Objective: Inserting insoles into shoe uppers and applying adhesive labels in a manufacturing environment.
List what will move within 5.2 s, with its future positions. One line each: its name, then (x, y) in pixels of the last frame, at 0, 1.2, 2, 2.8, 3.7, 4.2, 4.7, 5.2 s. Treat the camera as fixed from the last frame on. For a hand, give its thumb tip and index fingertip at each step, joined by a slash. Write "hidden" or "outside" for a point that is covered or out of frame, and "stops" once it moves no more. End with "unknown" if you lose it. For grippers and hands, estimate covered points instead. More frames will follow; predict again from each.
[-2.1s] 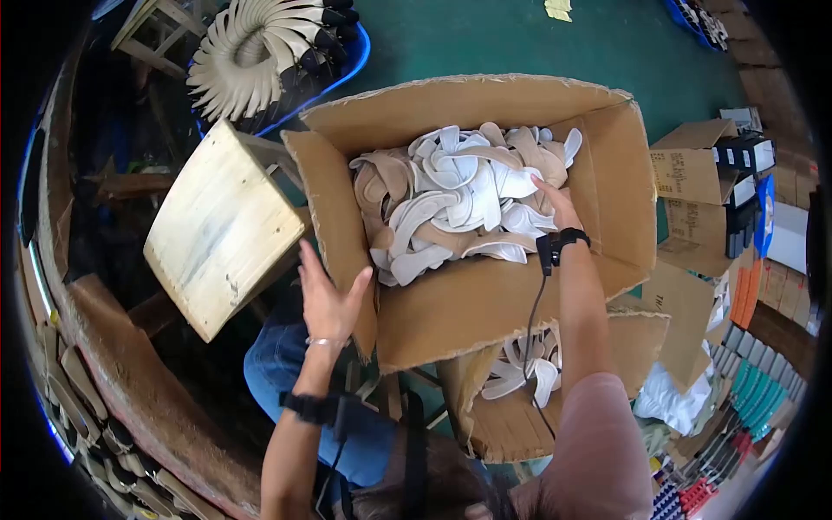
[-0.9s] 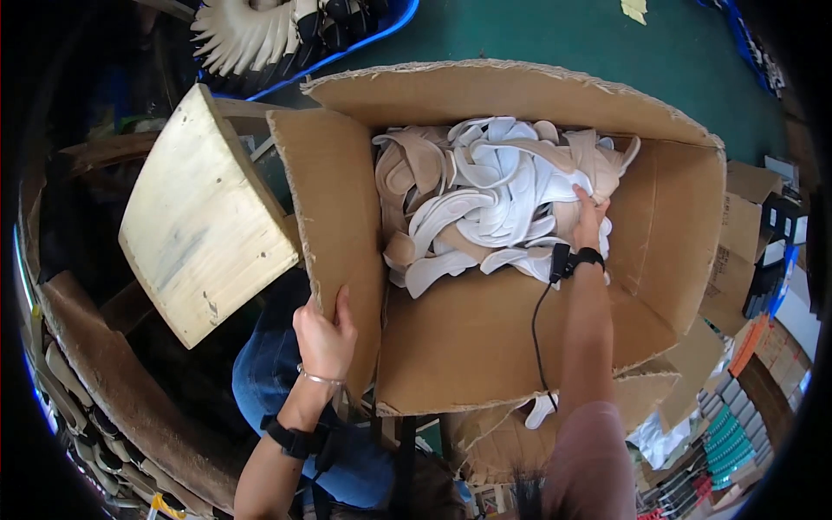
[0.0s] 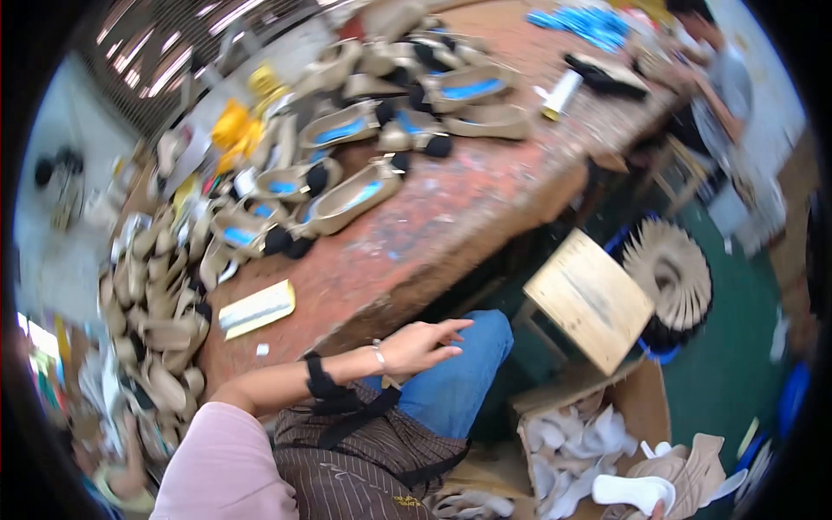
bunch of beige and white insoles: (676, 478) (309, 110) (297, 130) stops
beige flat shoe with black toe: (351, 198) (223, 253) (245, 368) (235, 352) (236, 357) (258, 362) (280, 352) (261, 347)
beige insole with white underside: (633, 491) (320, 167) (266, 197) (274, 355) (282, 365) (281, 361) (287, 349) (261, 345)
left hand: (457, 352)/(470, 319) (234, 284)/(225, 252) (260, 407)/(252, 400) (266, 401)/(210, 375) (246, 398)/(230, 367) (241, 387)/(240, 382) (282, 353)/(264, 346) (279, 375)/(242, 347)
right hand: (547, 441)/(582, 428) (320, 135)/(338, 81) (249, 207)/(245, 184) (255, 377)/(248, 368) (261, 400)/(245, 392) (269, 382)/(268, 381) (283, 364)/(287, 319) (242, 329)/(235, 283)

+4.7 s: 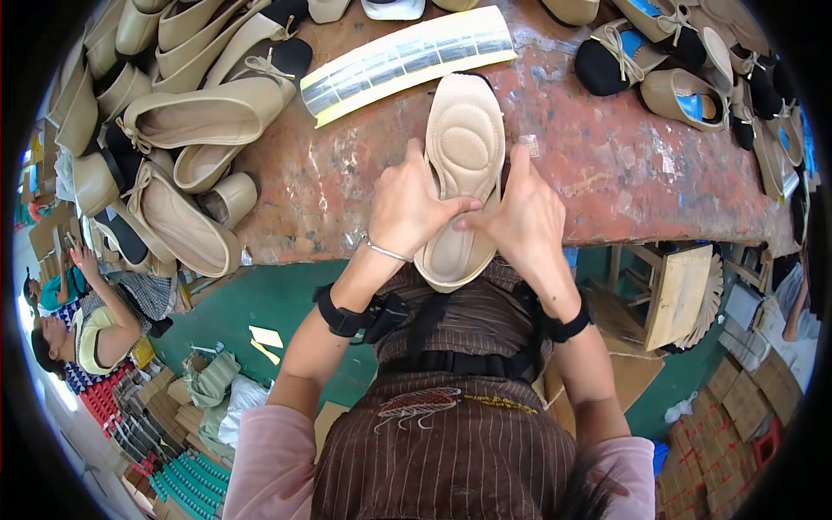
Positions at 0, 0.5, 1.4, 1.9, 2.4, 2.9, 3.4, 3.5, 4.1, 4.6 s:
beige flat shoe with black toe: (462, 188) (459, 185) (473, 179) (469, 178) (322, 203) (305, 192) stops
beige flat shoe with black toe: (682, 99) (682, 99) (682, 99) (682, 99) (682, 99) (684, 92) (477, 203) (472, 204) (476, 212) (483, 218)
beige insole with white underside: (463, 179) (457, 181) (461, 205) (460, 215) (319, 219) (300, 214) stops
beige insole with white underside: hidden hidden hidden hidden (712, 63) (788, 237) (611, 234) (564, 228) (493, 210) (492, 216)
left hand: (469, 195)/(422, 155) (476, 253)/(401, 158) (480, 268)/(408, 205) (480, 269)/(416, 205) (329, 288)/(294, 271) (660, 130)/(684, 103) (405, 252)/(402, 248) (412, 251)/(411, 224) (449, 276)/(359, 202) (420, 247)/(413, 198)
right hand: (464, 214)/(509, 148) (449, 145)/(497, 54) (454, 187)/(475, 136) (444, 159)/(466, 122) (741, 100)/(745, 69) unknown

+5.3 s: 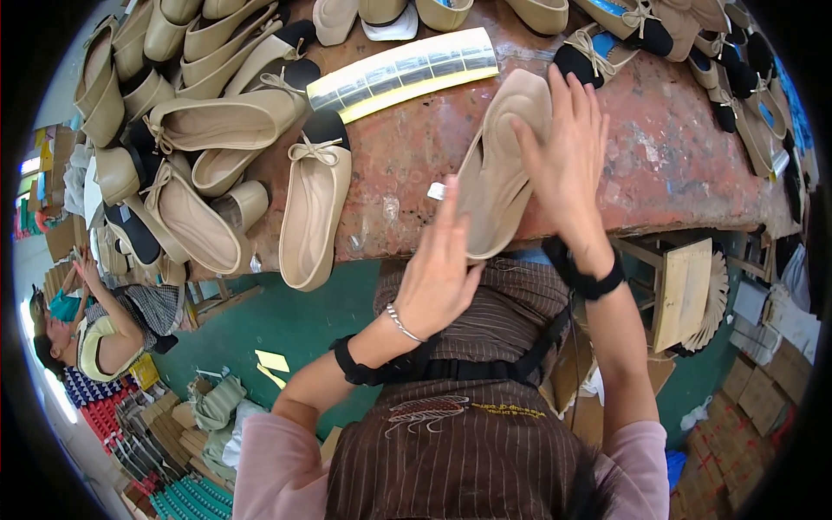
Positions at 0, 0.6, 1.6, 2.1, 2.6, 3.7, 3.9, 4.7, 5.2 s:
beige flat shoe with black toe: (501, 169) (502, 167) (483, 167) (311, 200) (312, 182) stops
beige flat shoe with black toe: (445, 10) (445, 10) (445, 10) (445, 10) outside (462, 197) (463, 196) (473, 202) (476, 174)
beige insole with white underside: (502, 164) (495, 180) (475, 189) (307, 221) hidden (301, 206) stops
beige insole with white underside: hidden hidden hidden outside hidden (500, 199) (488, 200) (481, 204) (477, 167)
left hand: (481, 262)/(466, 215) (503, 272)/(495, 237) (480, 278)/(467, 259) (323, 286)/(304, 278) (465, 32)/(453, 5) (440, 267)/(360, 191) (441, 268)/(352, 194) (413, 237)/(402, 194) (462, 248)/(437, 202)
right hand: (524, 129)/(532, 96) (507, 168)/(507, 133) (510, 140)/(498, 117) outside unknown

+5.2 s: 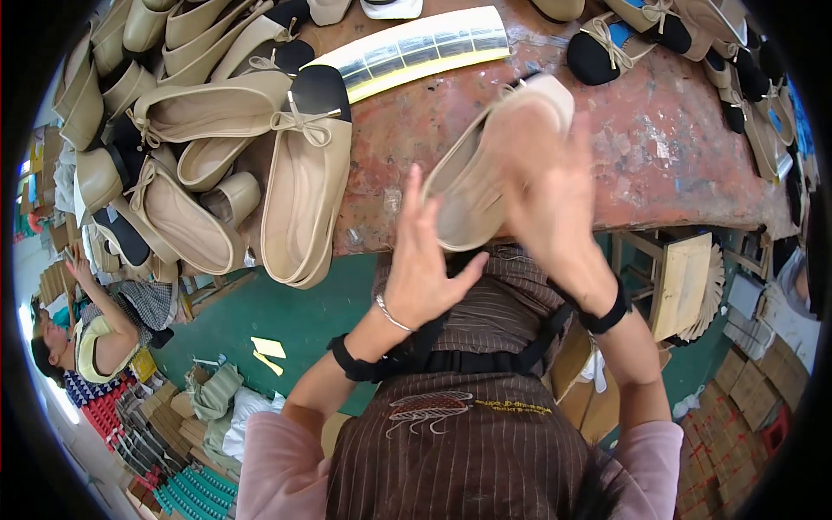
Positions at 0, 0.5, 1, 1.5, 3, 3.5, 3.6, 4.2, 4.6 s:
beige flat shoe with black toe: (491, 166) (508, 147) (506, 153) (503, 153) (291, 155) stops
beige flat shoe with black toe: outside outside outside outside (564, 67) (499, 180) (492, 182) stops
beige insole with white underside: (498, 162) (503, 185) (496, 173) (497, 178) (281, 186) stops
beige insole with white underside: hidden hidden hidden hidden (717, 236) (634, 224) (625, 226) (626, 224) (636, 220)
left hand: (471, 243)/(446, 193) (502, 267)/(500, 248) (508, 266)/(499, 239) (509, 269)/(503, 242) (527, 175)/(507, 139) (493, 190)/(479, 175) (497, 185)/(483, 175) (490, 180)/(490, 168) (481, 211)/(484, 192)
right hand: (510, 172)/(504, 142) (522, 200)/(518, 160) (510, 151)/(501, 114) (492, 137)/(494, 109) (749, 218)/(724, 180) (672, 183)/(625, 178) (664, 185)/(616, 181) (658, 187)/(613, 179) (677, 190)/(630, 175)

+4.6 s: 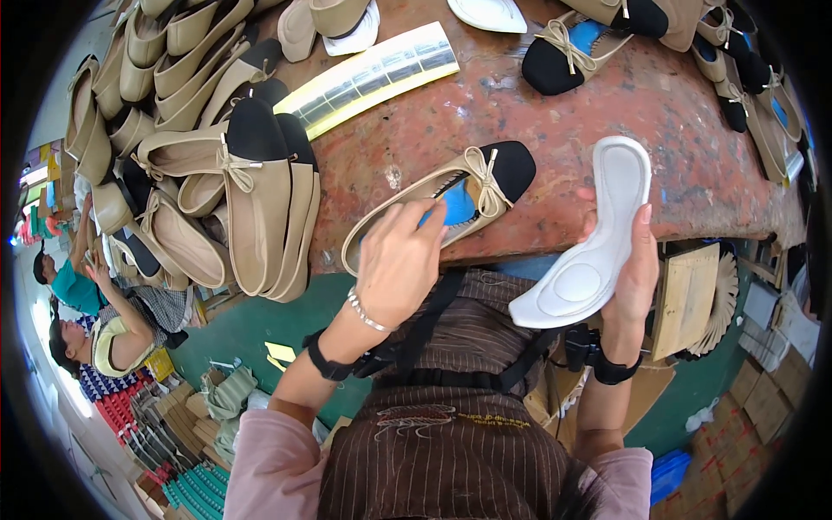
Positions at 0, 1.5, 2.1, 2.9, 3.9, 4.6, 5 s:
beige flat shoe with black toe: (439, 208) (425, 217) (436, 196) (474, 181) (467, 176) (251, 198) (223, 192)
beige insole with white underside: (601, 240) (448, 219) (447, 187) (466, 182) (463, 201) (252, 221) (224, 219)
white insole: (486, 12) (486, 12) (486, 12) (486, 12) (486, 12) outside (469, 27)
left hand: (438, 236)/(440, 217) (388, 269)/(358, 202) (418, 254)/(385, 215) (459, 283)/(465, 251) (469, 287)/(468, 255) (293, 284)/(266, 271) (381, 187)/(349, 133)
right hand: (649, 205)/(596, 191) (390, 270)/(368, 250) (449, 235)/(436, 211) (482, 193)/(473, 141) (470, 147)/(461, 128) (475, 18)/(486, 6) outside

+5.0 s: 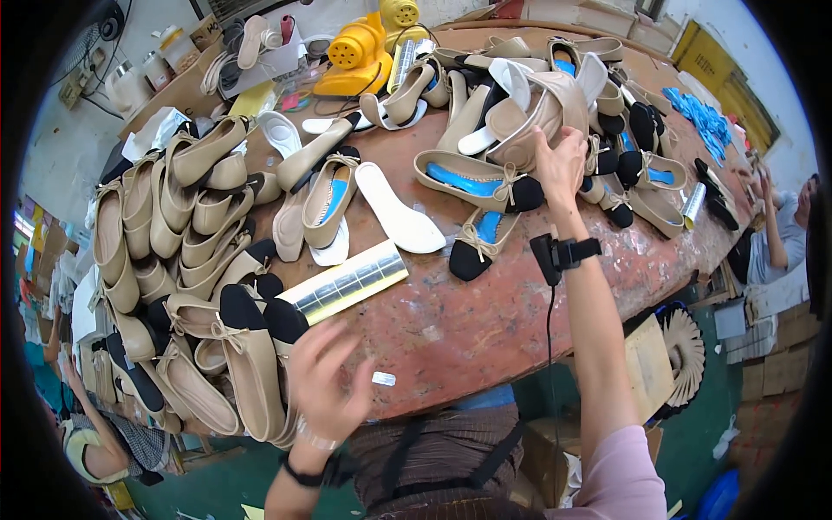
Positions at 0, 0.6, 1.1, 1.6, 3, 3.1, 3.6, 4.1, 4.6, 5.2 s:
beige flat shoe with black toe: (474, 182) (470, 271) (395, 377) (391, 382) (369, 382) (383, 385) (386, 390) (384, 353) (390, 350) (395, 349)
beige insole with white underside: (553, 114) (591, 204) (504, 311) (430, 373) (405, 387) (411, 383) (403, 382) (401, 375) (402, 355) (404, 366)
left hand: (367, 365)/(350, 334) (530, 293)/(508, 263) (376, 421)/(356, 399) (361, 427)/(344, 399) (381, 440)/(340, 380) (368, 441)/(359, 405) (342, 418)/(340, 413) (409, 426)/(405, 408) (410, 426)/(412, 409) (415, 424)/(411, 402)
right hand: (546, 127)/(563, 127) (578, 157)/(560, 166) (502, 306)/(489, 294) (427, 393)/(407, 377) (366, 423)/(343, 407) (373, 420)/(356, 406) (407, 402)/(395, 397) (408, 384)/(404, 366) (412, 369)/(406, 347) (393, 339)/(391, 309)

